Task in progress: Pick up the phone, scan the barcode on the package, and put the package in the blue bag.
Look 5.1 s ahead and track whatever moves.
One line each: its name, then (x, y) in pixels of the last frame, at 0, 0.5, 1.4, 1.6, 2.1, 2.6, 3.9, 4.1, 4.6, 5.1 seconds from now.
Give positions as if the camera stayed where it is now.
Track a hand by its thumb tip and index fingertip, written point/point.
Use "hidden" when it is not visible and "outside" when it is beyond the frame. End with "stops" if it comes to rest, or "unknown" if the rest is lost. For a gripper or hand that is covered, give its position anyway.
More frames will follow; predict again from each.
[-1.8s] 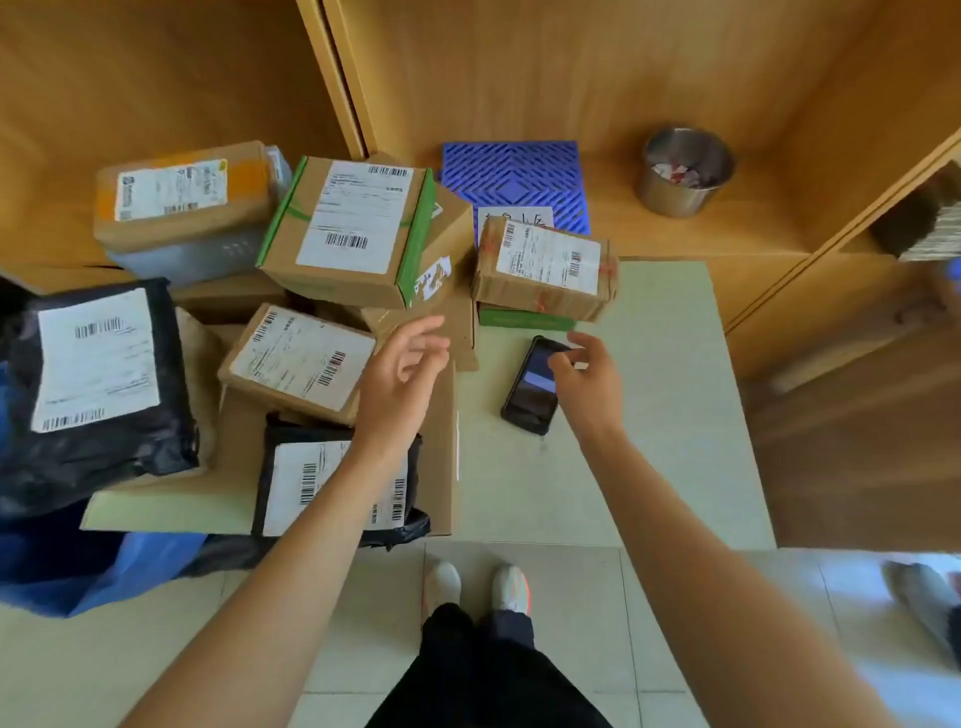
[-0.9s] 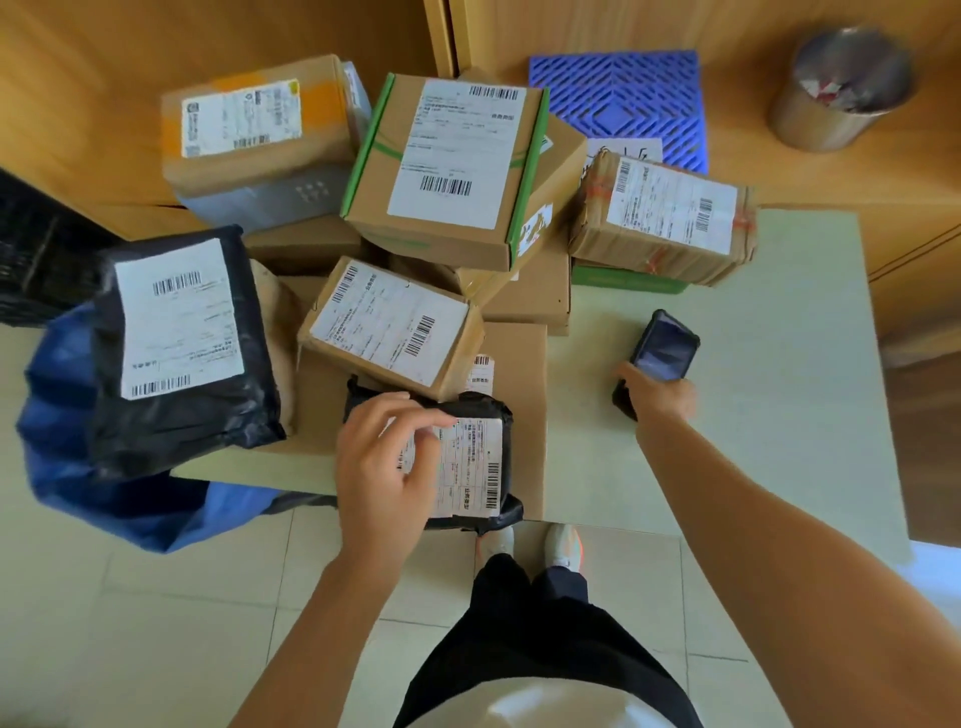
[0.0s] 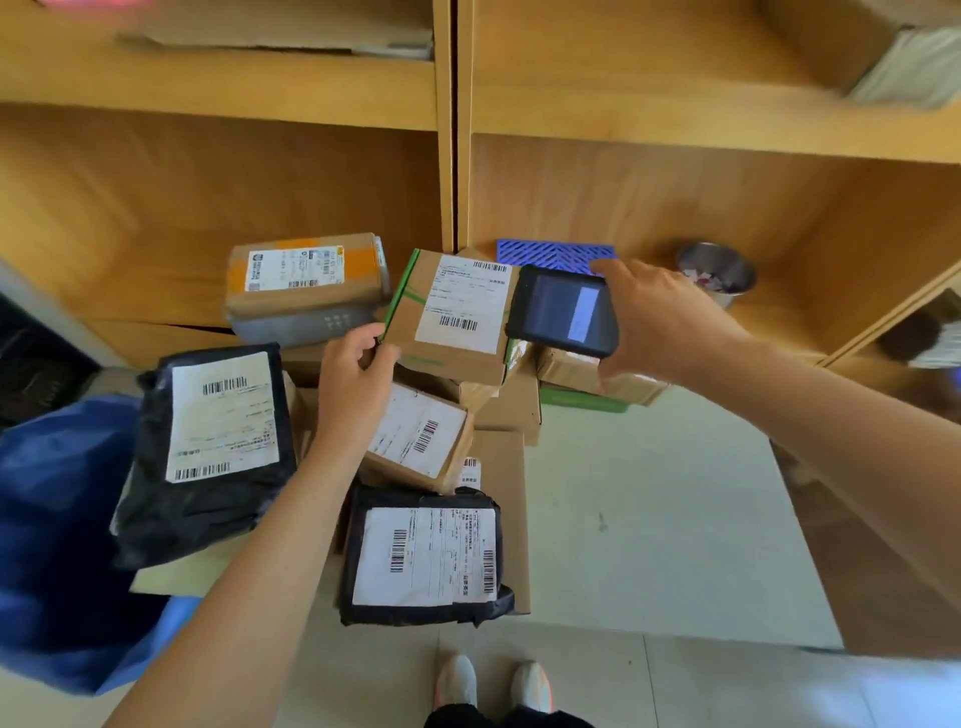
black handheld scanner phone: (568, 312) (533, 309) (569, 313) (571, 315) (559, 308) (558, 305) (586, 328) (579, 329) (586, 303) (482, 272)
cardboard box with green edges: (453, 315) (451, 315) (481, 329) (482, 328) (481, 330) (483, 331) (479, 337) (478, 338) (480, 337) (371, 289)
left hand: (395, 341)/(386, 321) (415, 319)/(405, 325) (453, 360)/(421, 341) (452, 361)/(420, 342) (431, 325)/(412, 315) (466, 301)/(454, 291) (446, 343)/(440, 356) (445, 344)/(439, 355) (445, 348)/(440, 353) (327, 305)/(318, 308)
right hand: (597, 371)/(598, 281) (568, 356)/(571, 294) (603, 358)/(564, 264) (602, 362)/(565, 263) (587, 360)/(560, 250) (578, 360)/(555, 248) (607, 375)/(580, 291) (603, 373)/(571, 290) (608, 347)/(584, 265) (508, 318)/(488, 232)

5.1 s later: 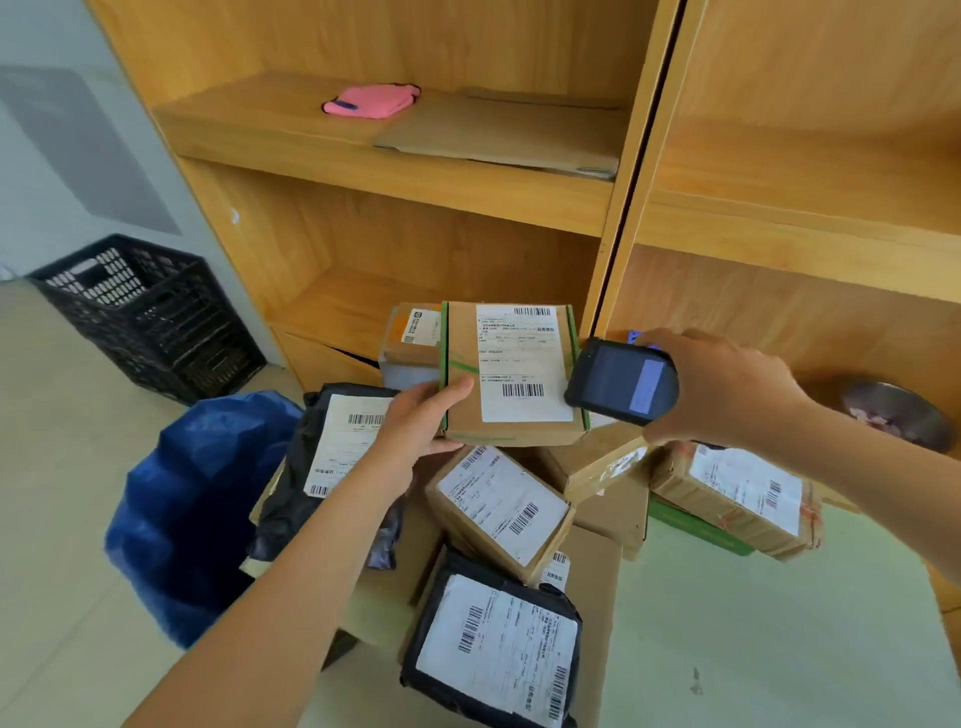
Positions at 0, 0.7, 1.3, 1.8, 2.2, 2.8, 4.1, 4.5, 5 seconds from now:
black handheld scanner phone: (623, 381) (324, 331) (360, 330) (507, 295) (536, 315) (495, 321) (247, 390) (264, 364) (389, 303)
cardboard box with green edges: (512, 371) (211, 421) (253, 558) (253, 558) (253, 558) (253, 558) (253, 558) (253, 558) hidden
cardboard box with orange tape: (413, 333) (413, 333) (413, 333) (436, 327) (457, 336) (471, 349) (273, 477) (266, 560) (266, 560)
left hand: (471, 378)/(461, 377) (131, 421)/(127, 435) (207, 427)/(210, 422) (387, 317)/(391, 310) (411, 331)/(402, 296) (417, 372)/(432, 294) (221, 464)/(171, 420) (246, 400)/(216, 364) (364, 341)/(348, 273)
right hand: (640, 432)/(636, 343) (281, 352)/(328, 337) (363, 373)/(377, 304) (520, 337)/(515, 260) (547, 348)/(539, 281) (499, 351)/(506, 292) (264, 409)/(262, 368) (279, 387)/(275, 338) (398, 332)/(401, 277)

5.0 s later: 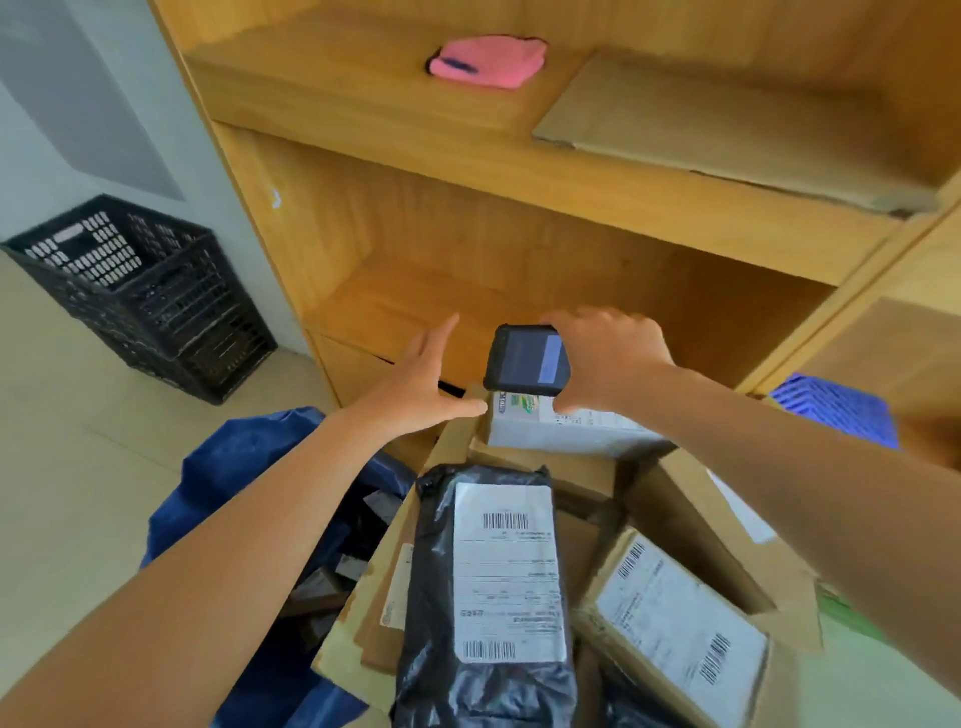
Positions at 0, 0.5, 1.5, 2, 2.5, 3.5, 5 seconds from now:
black handheld scanner phone: (530, 360) (722, 405) (657, 395) (532, 353) (297, 415) (326, 463) (609, 400)
grey product box: (568, 425) (581, 400) (562, 403) (467, 384) (293, 453) (329, 618) (329, 618)
flat brown box with red mark by its label: (548, 470) (548, 470) (548, 470) (548, 470) (548, 470) (548, 470) (544, 435)
left hand: (493, 408)/(462, 310) (578, 454)/(578, 335) (530, 443)/(544, 330) (418, 432)/(426, 323) (224, 511)/(194, 411) (312, 516)/(281, 449) (529, 416)/(495, 364)
right hand: (547, 403)/(543, 322) (741, 448)/(735, 365) (677, 435)/(669, 353) (540, 396)/(544, 310) (326, 449)/(311, 378) (357, 484)/(348, 437) (618, 440)/(639, 384)

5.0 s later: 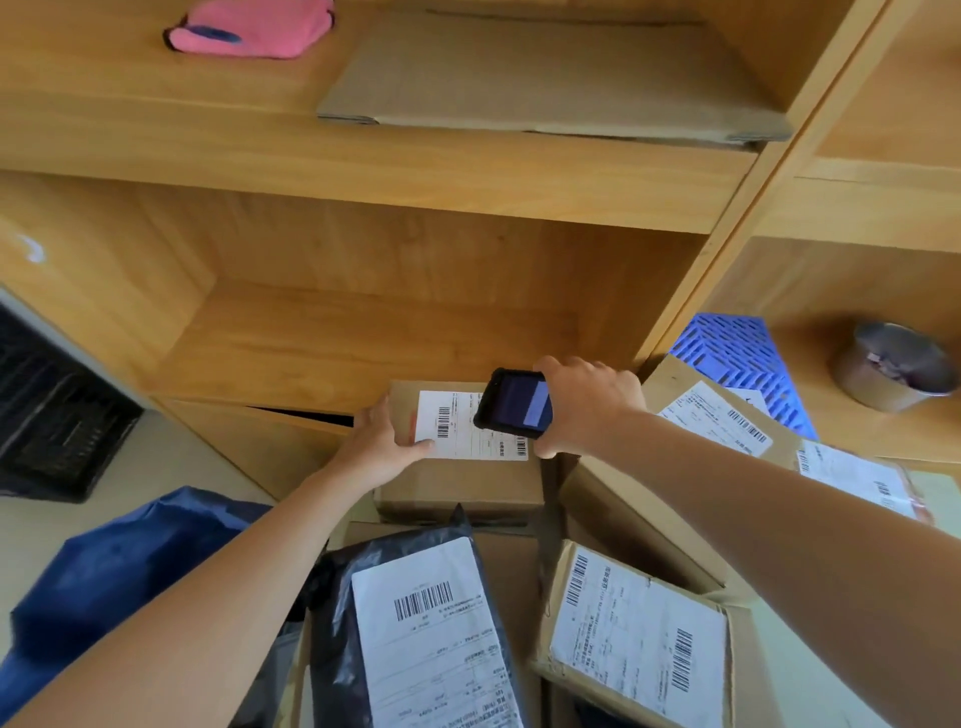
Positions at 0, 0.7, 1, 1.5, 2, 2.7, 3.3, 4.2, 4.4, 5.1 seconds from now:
black handheld scanner phone: (517, 404) (467, 391) (409, 371) (135, 468) (138, 598) (170, 596) (250, 461) (744, 431) (824, 448) (905, 470)
flat brown box with red mark by its label: (463, 447) (439, 445) (394, 429) (182, 531) (191, 644) (230, 622) stops
plain brown box with white label: (691, 450) (691, 450) (691, 450) (691, 450) (691, 450) (691, 450) (691, 450) (691, 450) (716, 478) (711, 469)
left hand: (437, 440)/(385, 388) (384, 429)/(363, 435) (314, 433)/(302, 437) (60, 572)/(49, 574) (62, 708)/(51, 714) (91, 671)/(70, 668) (197, 438)/(222, 448) (642, 379)/(611, 367) (711, 392)/(659, 382) (688, 412)/(647, 396)
right hand: (536, 447)/(544, 378) (448, 421)/(482, 378) (393, 405)/(422, 363) (121, 520)/(147, 459) (124, 642)/(166, 558) (179, 629)/(200, 564) (274, 502)/(281, 435) (788, 487)/(777, 404) (867, 511)/(861, 425) (954, 538)/(948, 461)

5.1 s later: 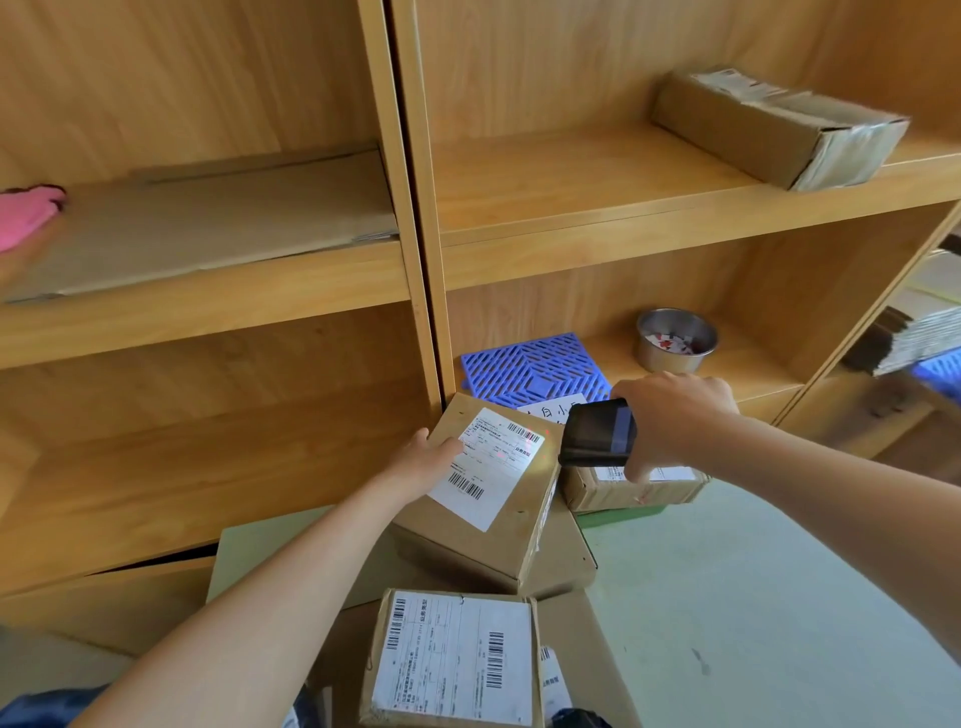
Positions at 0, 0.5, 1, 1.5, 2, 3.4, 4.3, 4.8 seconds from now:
black handheld scanner phone: (598, 432) (552, 417) (507, 425) (305, 445) outside outside outside (290, 727)
plain brown box with white label: (483, 480) (488, 498) (480, 490) (324, 488) (27, 619) outside stops
black plastic-wrapped parcel: (275, 715) (275, 715) (275, 715) (275, 715) (275, 715) (275, 715) (275, 715) outside
left hand: (459, 439)/(440, 434) (456, 443)/(438, 467) (451, 430)/(438, 465) (250, 463)/(270, 480) outside outside outside outside
right hand: (633, 473)/(624, 415) (562, 461)/(574, 403) (487, 461)/(516, 413) (287, 499)/(324, 423) outside outside outside outside/(304, 653)

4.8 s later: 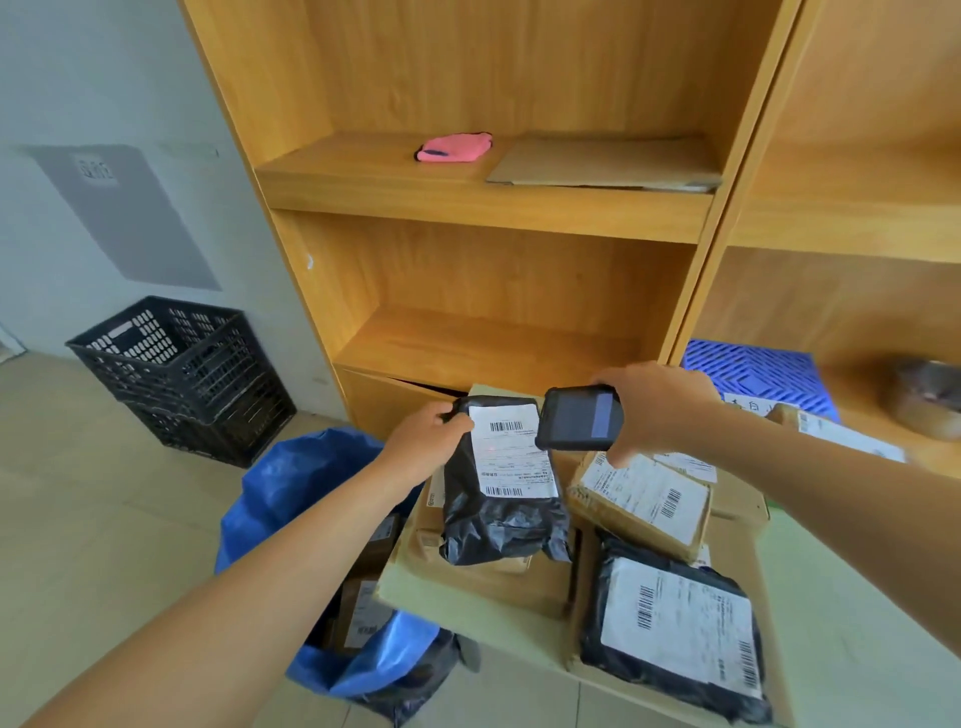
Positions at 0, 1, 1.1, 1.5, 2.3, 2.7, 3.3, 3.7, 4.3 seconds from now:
black handheld scanner phone: (581, 417) (593, 453) (588, 462) (565, 469) (569, 413) (471, 422) (289, 398) (299, 499) (314, 524)
black plastic-wrapped parcel: (503, 480) (502, 485) (501, 486) (502, 487) (479, 477) (462, 481) (305, 457) (314, 550) (343, 607)
left hand: (471, 414)/(453, 401) (465, 431)/(444, 420) (466, 433)/(451, 424) (468, 436)/(455, 433) (431, 438)/(435, 442) (402, 444)/(406, 448) (226, 437)/(239, 438) (245, 531)/(248, 541) (253, 520)/(242, 510)
right hand: (606, 462)/(593, 392) (628, 484)/(598, 425) (623, 493)/(592, 434) (598, 502)/(564, 437) (592, 451)/(583, 385) (454, 463)/(482, 423) (269, 436)/(303, 402) (283, 528)/(313, 504) (313, 559)/(338, 505)

